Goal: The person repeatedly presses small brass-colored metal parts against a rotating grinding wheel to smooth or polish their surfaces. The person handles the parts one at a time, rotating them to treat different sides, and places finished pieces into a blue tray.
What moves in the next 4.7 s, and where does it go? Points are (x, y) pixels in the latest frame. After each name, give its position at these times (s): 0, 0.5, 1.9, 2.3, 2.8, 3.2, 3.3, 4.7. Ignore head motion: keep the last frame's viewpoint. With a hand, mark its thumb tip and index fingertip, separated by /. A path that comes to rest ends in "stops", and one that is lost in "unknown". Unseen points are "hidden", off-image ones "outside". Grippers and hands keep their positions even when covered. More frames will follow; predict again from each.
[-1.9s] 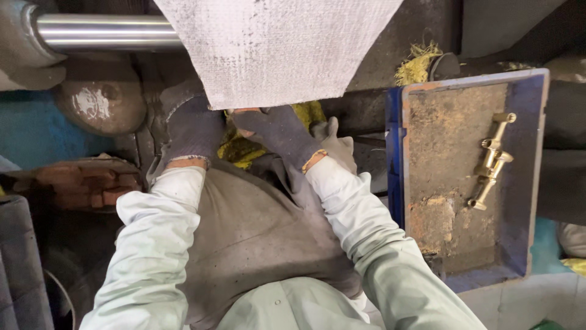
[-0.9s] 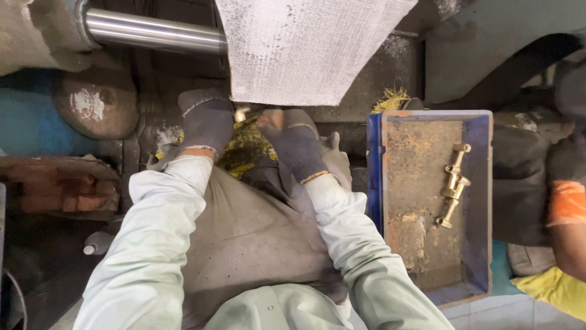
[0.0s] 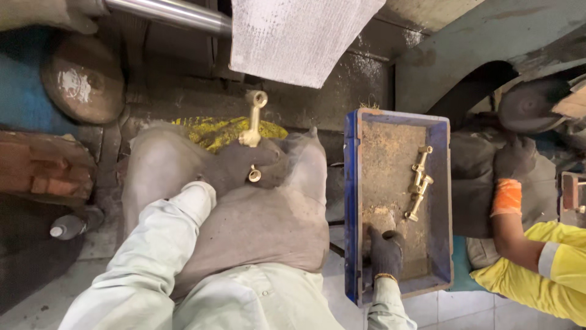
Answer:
brass tap body: (252, 136) (156, 121) (247, 149) (271, 171) (285, 199) (271, 147) (269, 134) (273, 98)
reddish-brown polishing compound lump: (364, 195) (368, 220) (370, 222) (370, 222) (370, 222) (370, 222) hidden hidden
left hand: (274, 167)/(277, 167) (202, 145)/(202, 142) (273, 165)/(265, 138) (291, 188)/(287, 155) (259, 191)/(257, 178) (237, 115)/(239, 145) (233, 100)/(234, 129) (243, 82)/(247, 72)
right hand: (369, 227)/(384, 236) (366, 222)/(371, 231) (308, 201)/(315, 175) (271, 213)/(271, 193) (311, 217)/(304, 207) (289, 160)/(292, 144) (287, 146)/(291, 129) (302, 105)/(296, 94)

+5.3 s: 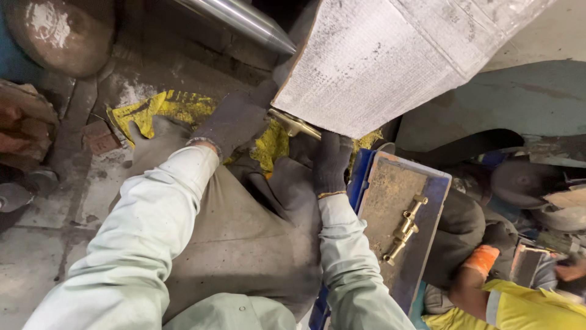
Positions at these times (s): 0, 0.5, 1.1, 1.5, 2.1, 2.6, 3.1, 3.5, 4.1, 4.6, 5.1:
left hand: (271, 100)/(276, 100) (273, 92)/(273, 101) (265, 112)/(269, 89) (269, 96)/(266, 111) (273, 98)/(273, 105) (270, 99)/(275, 102) (272, 92)/(272, 110) (265, 80)/(267, 109) (262, 75)/(266, 109) (262, 83)/(259, 97) (267, 97)/(265, 108)
right hand: (321, 135)/(324, 121) (328, 137)/(332, 126) (321, 138)/(319, 130) (325, 133)/(325, 121) (316, 132)/(323, 128) (318, 139)/(319, 119) (329, 126)/(331, 118) (328, 134)/(328, 129) (327, 130)/(335, 122) (325, 129)/(324, 123) (314, 147)/(316, 125)

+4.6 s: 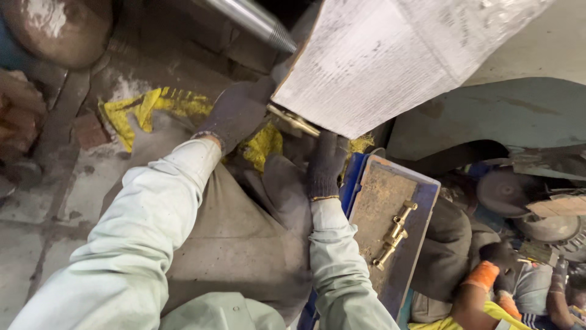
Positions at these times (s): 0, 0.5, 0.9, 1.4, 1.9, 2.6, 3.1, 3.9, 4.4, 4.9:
brass tap body: (295, 121) (299, 126) (287, 134) (298, 258) (312, 267) (338, 286) (336, 286) (315, 240) (297, 122) (295, 123)
left hand: (273, 78)/(268, 93) (277, 93)/(272, 104) (267, 101)/(270, 109) (311, 187)/(326, 171) (341, 199)/(352, 186) (365, 226)/(362, 226) (355, 219)/(359, 217) (310, 200)/(318, 195) (270, 96)/(266, 96) (285, 96)/(281, 76)
right hand: (327, 131)/(327, 125) (316, 147)/(319, 126) (303, 150)/(303, 140) (267, 294)/(299, 275) (270, 306)/(307, 291) outside outside (308, 271)/(334, 253) (313, 142)/(321, 130) (321, 136)/(321, 126)

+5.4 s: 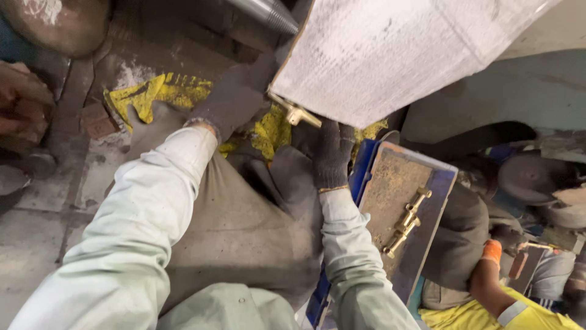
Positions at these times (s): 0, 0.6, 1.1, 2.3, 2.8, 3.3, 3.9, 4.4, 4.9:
brass tap body: (296, 113) (298, 112) (299, 103) (302, 111) (297, 110) (294, 113) (312, 260) hidden hidden
left hand: (275, 86)/(275, 69) (278, 71)/(280, 77) (271, 76)/(273, 82) (270, 82)/(276, 79) (270, 67)/(270, 85) (266, 82)/(276, 83) (313, 229)/(307, 226) unknown
right hand: (327, 129)/(327, 117) (320, 131)/(330, 112) (320, 123)/(325, 108) (327, 135)/(329, 116) (322, 132)/(322, 115) (300, 135)/(300, 118) (291, 291)/(316, 273) (364, 266)/(375, 273) (337, 247)/(339, 249)

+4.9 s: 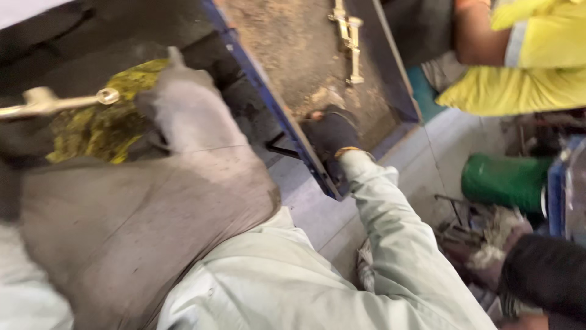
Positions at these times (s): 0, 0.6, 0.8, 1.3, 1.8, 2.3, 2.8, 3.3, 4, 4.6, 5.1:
brass tap body: hidden (71, 65) (71, 59) (82, 48) (89, 54) (79, 72) (136, 111) (101, 89) hidden hidden (95, 58)
reddish-brown polishing compound lump: (316, 116) (333, 63) (211, 51) (59, 65) (79, 63) (229, 69) hidden hidden (314, 125) stops
right hand: (306, 124)/(315, 123) (332, 71)/(321, 68) (210, 63)/(202, 64) (84, 93)/(60, 81) (96, 91)/(90, 81) (226, 87)/(219, 55) (339, 124)/(357, 122) (155, 81)/(150, 63) (129, 50)/(119, 26) (121, 52)/(111, 18) (124, 27)/outside

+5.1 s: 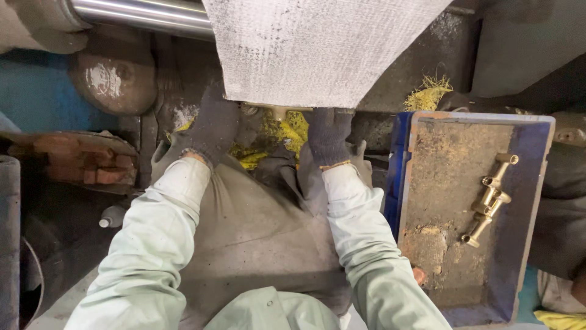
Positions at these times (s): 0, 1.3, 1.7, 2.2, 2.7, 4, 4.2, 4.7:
left hand: (241, 89)/(240, 91) (236, 93)/(243, 86) (235, 108)/(236, 99) (240, 102)/(238, 97) (240, 92)/(245, 85) (239, 96)/(249, 85) (238, 102)/(244, 84) (243, 106)/(253, 94)
right hand: (310, 96)/(328, 79) (299, 94)/(316, 74) (296, 110)/(299, 88) (306, 101)/(315, 81) (305, 99)/(318, 84) (300, 101)/(319, 88) (296, 106)/(308, 86) (306, 104)/(317, 87)

